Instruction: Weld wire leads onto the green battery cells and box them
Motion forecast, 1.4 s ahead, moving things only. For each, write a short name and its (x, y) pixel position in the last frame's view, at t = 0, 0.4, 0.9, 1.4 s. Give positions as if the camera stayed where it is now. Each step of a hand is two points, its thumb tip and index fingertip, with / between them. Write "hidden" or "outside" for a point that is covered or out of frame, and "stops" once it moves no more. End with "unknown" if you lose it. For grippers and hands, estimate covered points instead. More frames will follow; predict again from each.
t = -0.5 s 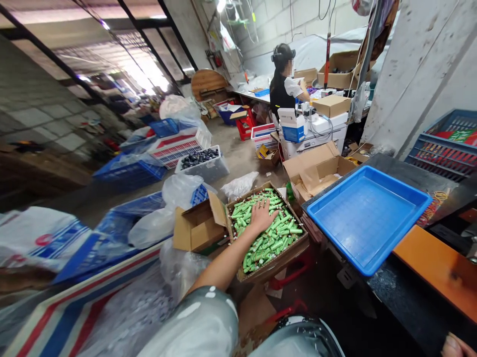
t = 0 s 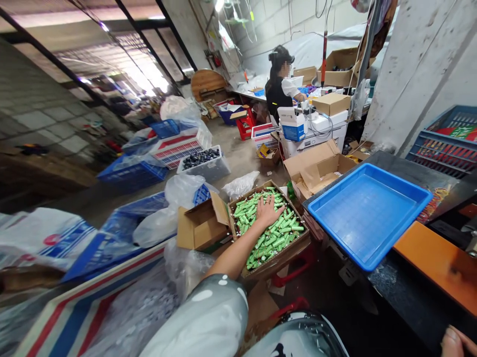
left hand: (284, 207)/(273, 195) (284, 207)/(274, 197) (262, 200)/(261, 197) (288, 219)/(289, 215)

